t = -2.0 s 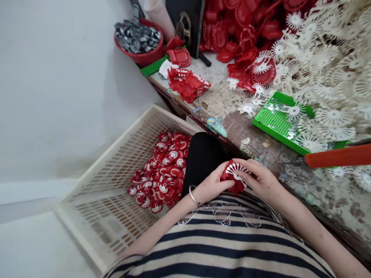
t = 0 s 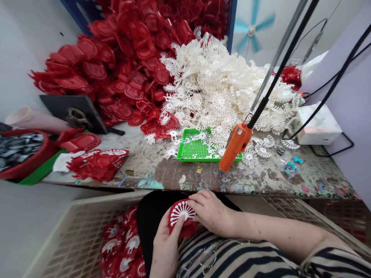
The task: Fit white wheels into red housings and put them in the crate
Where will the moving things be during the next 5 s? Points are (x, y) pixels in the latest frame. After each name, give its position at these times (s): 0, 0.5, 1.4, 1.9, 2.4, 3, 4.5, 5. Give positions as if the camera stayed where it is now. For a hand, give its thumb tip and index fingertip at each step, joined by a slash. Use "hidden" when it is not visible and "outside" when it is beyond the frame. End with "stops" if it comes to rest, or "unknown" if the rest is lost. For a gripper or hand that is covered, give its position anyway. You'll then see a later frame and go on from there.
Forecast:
red plastic housing: (183, 218) (184, 215) (185, 219) (184, 222) (183, 223) (182, 220) (169, 223) (169, 225)
white spoked wheel: (183, 212) (184, 210) (185, 213) (183, 216) (182, 217) (181, 213) (165, 219) (166, 220)
white spoked wheel with prongs: hidden hidden hidden hidden (262, 140) (203, 207) (169, 221) (168, 223)
left hand: (182, 213)/(176, 205) (179, 213)/(176, 204) (180, 214)/(179, 205) (179, 216)/(178, 207) (179, 216)/(177, 207) (172, 215)/(177, 205) (163, 221)/(165, 210) (165, 221)/(165, 211)
right hand: (189, 220)/(186, 203) (191, 217)/(185, 200) (259, 145)/(260, 144) unknown

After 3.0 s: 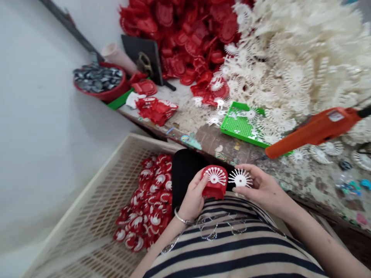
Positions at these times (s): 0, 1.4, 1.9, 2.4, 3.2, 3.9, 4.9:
red plastic housing: (214, 181) (203, 179) (202, 180) (207, 181) (208, 180) (207, 176) (235, 153)
white spoked wheel: (215, 176) (200, 174) (200, 175) (206, 176) (208, 175) (207, 171) (234, 150)
white spoked wheel with prongs: (241, 180) (203, 177) (202, 178) (207, 179) (209, 178) (207, 173) (233, 152)
orange electric screwdriver: (316, 130) (316, 130) (316, 130) (316, 130) (286, 78) (250, 73) (257, 72)
left hand: (210, 174)/(211, 168) (199, 175)/(200, 167) (200, 176)/(200, 168) (204, 176)/(204, 170) (207, 174)/(207, 169) (205, 169)/(206, 166) (234, 149)/(237, 141)
right hand: (235, 187)/(234, 170) (204, 185)/(200, 166) (203, 188)/(199, 166) unknown

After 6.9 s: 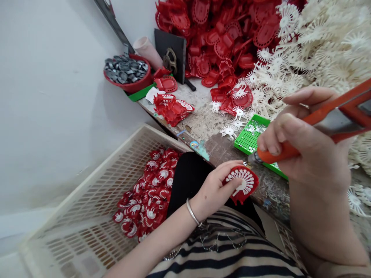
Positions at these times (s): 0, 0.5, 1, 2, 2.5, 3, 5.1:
red plastic housing: (242, 184) (235, 177) (235, 178) (233, 181) (234, 188) (224, 190) hidden
white spoked wheel: (242, 179) (236, 169) (234, 170) (233, 172) (235, 181) (226, 182) hidden
white spoked wheel with prongs: (241, 182) (235, 173) (234, 175) (232, 177) (234, 185) (225, 186) hidden
orange electric screwdriver: (325, 124) (301, 131) (292, 134) (274, 139) (270, 141) (270, 155) (288, 187)
red housing with white wheel: (181, 110) (181, 110) (181, 110) (181, 110) (181, 110) (181, 110) (213, 159)
left hand: (242, 179)/(245, 167) (238, 166)/(239, 163) (239, 167)/(240, 166) (237, 169)/(239, 170) (235, 179)/(234, 180) (224, 180)/(225, 176) (211, 178)/(194, 152)
right hand: (276, 119)/(294, 102) (254, 132)/(268, 116) (248, 134)/(260, 119) (235, 139)/(245, 124) (225, 152)/(237, 143) (238, 158)/(246, 145) (240, 184)/(247, 160)

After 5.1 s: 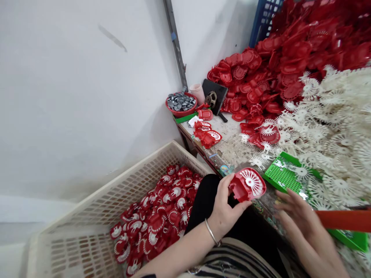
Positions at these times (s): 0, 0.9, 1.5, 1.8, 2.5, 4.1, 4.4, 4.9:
orange electric screwdriver: (345, 220) (345, 220) (345, 220) (345, 220) (345, 220) (345, 220) (345, 220) (364, 198)
red housing with white wheel: (248, 185) (226, 195) (224, 194) (226, 194) (236, 206) (242, 208) (243, 209) (244, 212)
white spoked wheel with prongs: hidden hidden (262, 161) (228, 188) (239, 200) (243, 205) (244, 207) (246, 209)
left hand: (248, 203)/(233, 176) (222, 192)/(224, 185) (220, 190)/(222, 179) (224, 193)/(226, 180) (231, 192)/(236, 190) (240, 199)/(240, 191) (242, 201)/(241, 194) (245, 203)/(245, 197)
right hand: (283, 215)/(285, 193) (256, 164)/(258, 158) (257, 162)/(256, 161) (230, 193)/(225, 178) (233, 211)/(238, 191) unknown

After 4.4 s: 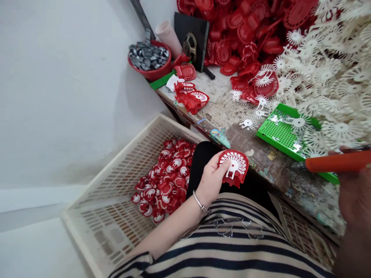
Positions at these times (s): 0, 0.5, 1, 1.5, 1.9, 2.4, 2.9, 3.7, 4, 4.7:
orange electric screwdriver: (342, 162) (370, 135) (361, 83) (343, 85) outside outside outside hidden hidden outside
red housing with white wheel: (234, 168) (236, 169) (238, 169) (243, 170) (251, 173) (281, 168) (283, 171) (284, 174) (282, 175) (277, 164)
white spoked wheel with prongs: (234, 165) (236, 167) (238, 167) (243, 168) (251, 171) (281, 166) (283, 169) (283, 173) (281, 173) (276, 161)
left hand: (231, 160)/(231, 154) (235, 162)/(236, 156) (237, 163)/(237, 157) (242, 164)/(243, 158) (251, 166)/(255, 160) (282, 165)/(292, 158) (282, 169)/(291, 158) (283, 172)/(292, 160) (282, 171)/(288, 160) (283, 153)/(280, 151)
right hand: (359, 160)/(368, 147) (308, 136)/(325, 127) (308, 96)/(321, 87) (295, 97)/(303, 90) (321, 85)/(332, 75) (370, 82)/outside (364, 90)/(370, 67) (361, 100)/outside outside (361, 103)/(370, 78)

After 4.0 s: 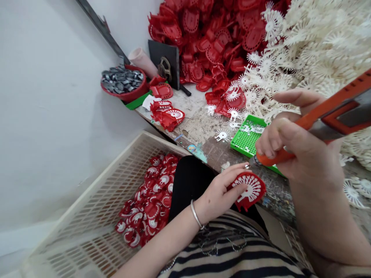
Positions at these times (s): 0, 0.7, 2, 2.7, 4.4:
orange electric screwdriver: (323, 121) (301, 133) (288, 140) (281, 140) (297, 178)
red housing with white wheel: (249, 190) (240, 180) (239, 183) (240, 192) hidden
white spoked wheel with prongs: (248, 188) (240, 176) (238, 180) (240, 188) hidden
left hand: (248, 186)/(254, 173) (243, 169)/(244, 165) (243, 173)/(244, 172) (240, 183)/(242, 183) (187, 181)/(193, 179)
right hand: (273, 123)/(283, 98) (264, 132)/(271, 109) (242, 139)/(252, 117) (232, 155)/(237, 138) (227, 126)/(229, 120)

